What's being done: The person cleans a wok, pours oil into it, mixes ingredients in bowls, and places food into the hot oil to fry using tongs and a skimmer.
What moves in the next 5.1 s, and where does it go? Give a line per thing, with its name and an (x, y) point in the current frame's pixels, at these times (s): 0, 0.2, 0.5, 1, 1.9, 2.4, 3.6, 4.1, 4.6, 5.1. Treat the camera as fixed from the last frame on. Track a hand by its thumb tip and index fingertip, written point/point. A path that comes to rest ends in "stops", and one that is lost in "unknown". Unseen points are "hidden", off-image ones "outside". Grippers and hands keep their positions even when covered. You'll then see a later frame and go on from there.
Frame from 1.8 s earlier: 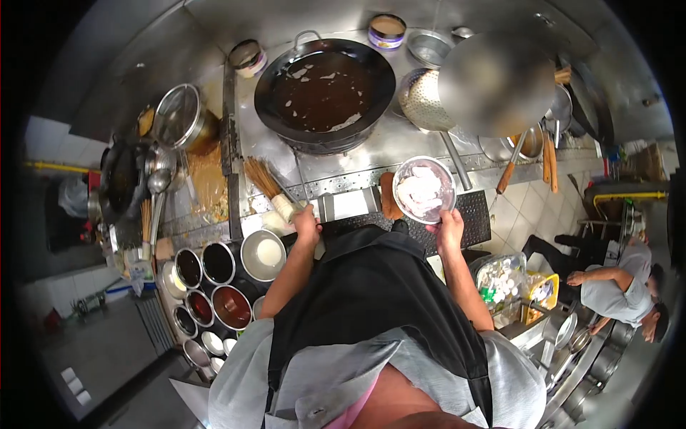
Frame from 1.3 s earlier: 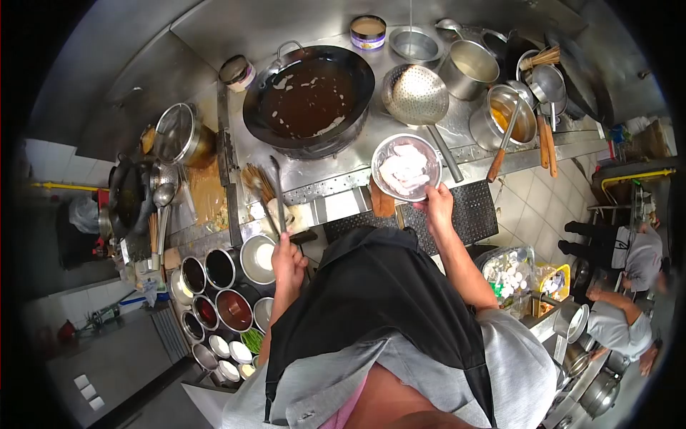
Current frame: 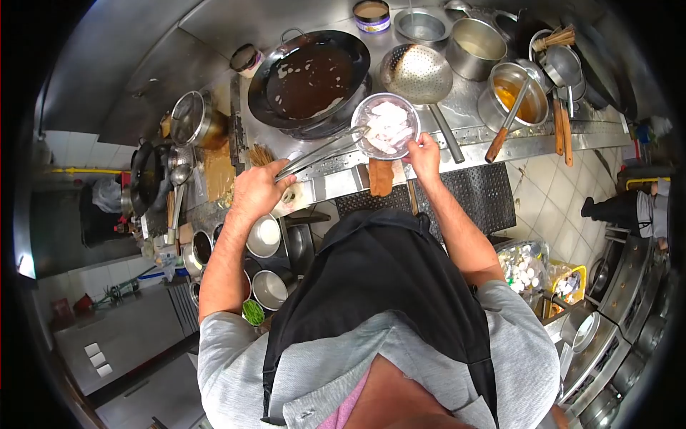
small steel bowl: (385, 127) (379, 127) (374, 125) (379, 123) (404, 130) (395, 133) (381, 129) (388, 128) (398, 131) (395, 130)
metal tongs: (319, 152) (310, 153) (296, 149) (271, 114) (358, 135) (353, 139) (322, 134) (261, 133) (290, 133) (359, 148)
flour-coated food piece: hidden hidden (347, 126) (310, 89) (304, 85) (304, 85) hidden hidden hidden hidden
left hand: (294, 179)/(285, 163) (284, 179)/(276, 165) (268, 177)/(262, 162) (252, 139)/(244, 130) (324, 159)/(320, 137) (326, 158)/(319, 140) (293, 156)/(289, 138) (260, 143)/(252, 131) (285, 144)/(276, 127) (325, 165)/(325, 146)
right hand: (409, 141)/(414, 147) (403, 141)/(409, 147) (398, 141)/(401, 146) (402, 139)/(405, 145) (426, 145)/(430, 152) (418, 148)/(423, 155) (404, 144)/(409, 150) (411, 143)/(411, 146) (419, 144)/(422, 151) (420, 145)/(425, 151)

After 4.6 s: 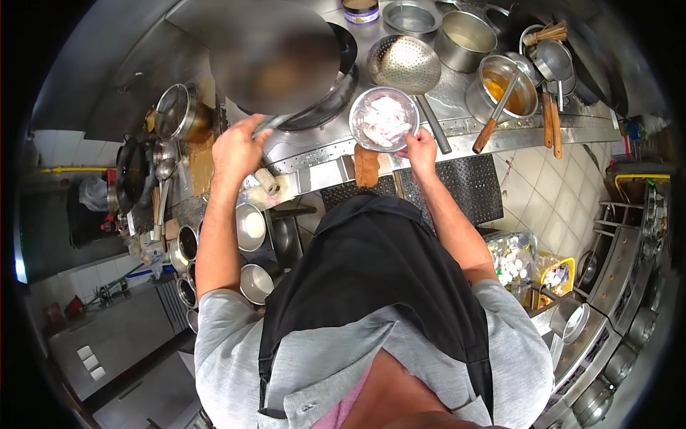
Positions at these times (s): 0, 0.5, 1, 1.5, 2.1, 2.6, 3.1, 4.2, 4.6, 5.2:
metal tongs: (274, 121) (345, 135) (311, 123) (280, 97) (352, 135) (300, 98) (279, 65) (285, 86) (293, 78) (343, 120)
flour-coated food piece: hidden hidden (362, 108) (309, 81) hidden hidden hidden hidden hidden hidden
flour-coated food piece: hidden hidden hidden hidden hidden (347, 78) (299, 40) hidden hidden hidden
left hand: (269, 132)/(260, 115) (310, 153)/(310, 134) (275, 150)/(271, 130) (260, 118)/(251, 108) (322, 154)/(321, 136) (271, 123)/(263, 107) (266, 94)/(254, 84) (258, 108)/(252, 94) (278, 101)/(268, 91) (308, 136)/(307, 119)

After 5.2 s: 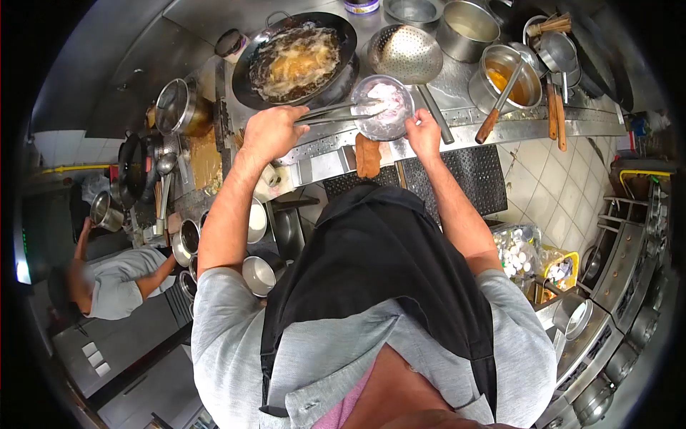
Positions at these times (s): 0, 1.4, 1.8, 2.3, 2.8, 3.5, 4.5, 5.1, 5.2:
small steel bowl: (383, 107) (343, 79) (358, 88) (386, 100) (380, 98) (379, 97) (371, 102) (380, 102) (384, 103)
metal tongs: (340, 112) (264, 97) (253, 93) (243, 80) (322, 108) (264, 91) (323, 109) (281, 64) (278, 57)
flour-coated food piece: hidden hidden (311, 64) (261, 61) hidden hidden hidden hidden hidden
flour-coated food piece: hidden hidden hidden hidden hidden hidden hidden (321, 46) (307, 42)
left hand: (305, 129)/(304, 112) (231, 129)/(225, 111) (222, 127)/(215, 114) (235, 100)/(226, 96) (291, 126)/(289, 107) (241, 115)/(235, 100) (294, 123)/(292, 104) (257, 88)/(249, 76) (262, 74)/(254, 68)
right hand: (408, 119)/(415, 124) (369, 88)/(374, 93) (383, 98)/(386, 103) (412, 115)/(411, 118) (406, 110)/(410, 116) (405, 110)/(405, 114) (399, 111)/(404, 119) (405, 115)/(407, 120) (409, 117)/(410, 121)

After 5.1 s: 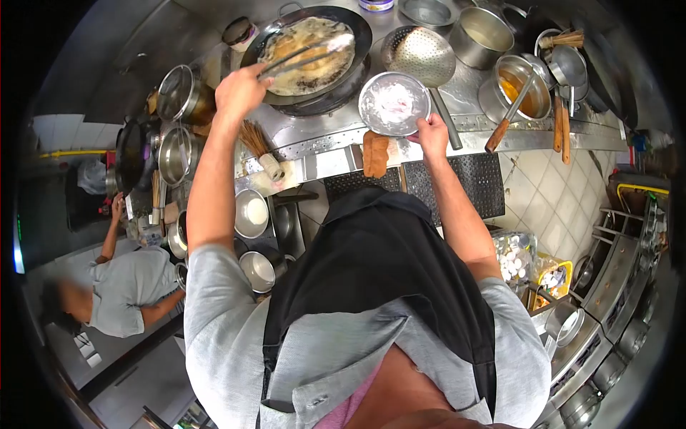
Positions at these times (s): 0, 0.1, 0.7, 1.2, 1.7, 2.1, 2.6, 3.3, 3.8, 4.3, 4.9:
small steel bowl: (394, 104) (398, 105) (407, 105) (388, 98) (382, 98) (389, 113) (470, 188) (490, 379) hidden hidden hidden
metal tongs: (298, 57) (294, 49) (338, 68) (347, 106) (298, 96) (251, 97) (357, 83) (494, 200) (457, 191) (300, 203) (276, 153)
flour-coated food piece: (341, 42) (325, 36) hidden hidden hidden hidden hidden hidden hidden hidden hidden
flour-coated food piece: hidden hidden hidden (388, 99) (354, 69) (274, 75) hidden hidden hidden hidden hidden
left hand: (271, 80)/(263, 67) (276, 65)/(267, 58) (307, 95)/(299, 75) (316, 130)/(312, 113) (270, 128)/(263, 111) (237, 121)/(228, 112) (329, 142)/(323, 120) (457, 243)/(456, 216) (435, 244)/(436, 241) (308, 204)/(318, 212) (296, 171)/(292, 176)
right hand: (419, 119)/(420, 125) (423, 122)/(423, 125) (431, 121)/(433, 128) (412, 112)/(414, 117) (406, 111)/(407, 115) (411, 129)/(411, 132) (477, 214)/(475, 217) (492, 381)/(489, 382) (458, 300)/(465, 291) (338, 251)/(334, 243) (329, 191)/(331, 178)

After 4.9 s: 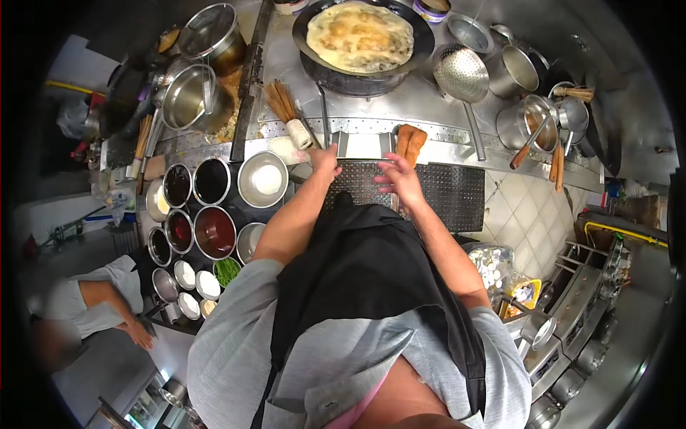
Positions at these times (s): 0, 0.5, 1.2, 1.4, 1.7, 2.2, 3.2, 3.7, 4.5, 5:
wire mesh skimmer: (207, 31) (207, 31) (207, 31) (207, 31) (207, 31) (252, 8) (316, 11) (335, 34) (320, 20) (318, 0)
left hand: (334, 143)/(326, 148) (321, 154)/(304, 147) (287, 125)/(282, 119) (237, 115)/(235, 110) (200, 103)/(192, 104) (231, 40)/(231, 27) (269, 69)/(270, 63) (284, 82)/(288, 80) (274, 89)/(272, 80) (282, 70)/(279, 62)
right hand: (386, 168)/(386, 157) (436, 219)/(440, 224) (460, 203)/(464, 193) (465, 201)/(468, 192) (458, 221)/(464, 213) (442, 233)/(450, 224) (449, 214)/(457, 207) (444, 233)/(451, 225) (446, 225)/(453, 218) (445, 235)/(453, 227)

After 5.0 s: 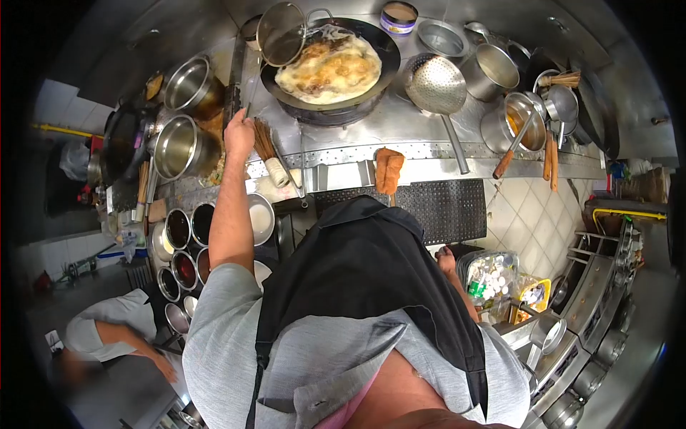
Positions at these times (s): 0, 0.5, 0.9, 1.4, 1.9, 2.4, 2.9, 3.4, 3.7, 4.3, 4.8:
wire mesh skimmer: (282, 34) (292, 62) (302, 72) (293, 62) (297, 53) (273, 45) (325, 62) (311, 57) (302, 54) (287, 40) (292, 33)
wooden-handled steel ladle: (516, 142) (516, 142) (516, 142) (516, 142) (516, 142) (516, 142) (516, 142) (516, 142) (516, 142) (516, 142) (525, 126)
left hand: (249, 119)/(246, 110) (257, 132)/(262, 129) (254, 144)/(257, 140) (248, 153)/(249, 143) (247, 152)/(249, 142) (243, 125)/(244, 115) (270, 128)/(272, 124) (266, 143)/(270, 136) (258, 144)/(257, 134) (254, 137)/(255, 126) (269, 148)/(267, 137)
right hand: (436, 253)/(445, 243) (435, 251)/(444, 241) (435, 244)/(443, 234) (434, 244)/(442, 233) (435, 243)/(442, 232) (433, 243)/(433, 240) (433, 249)/(435, 244) (436, 241)/(436, 240) (435, 241)/(434, 239) (438, 238)/(437, 241) (507, 133)/(507, 138)

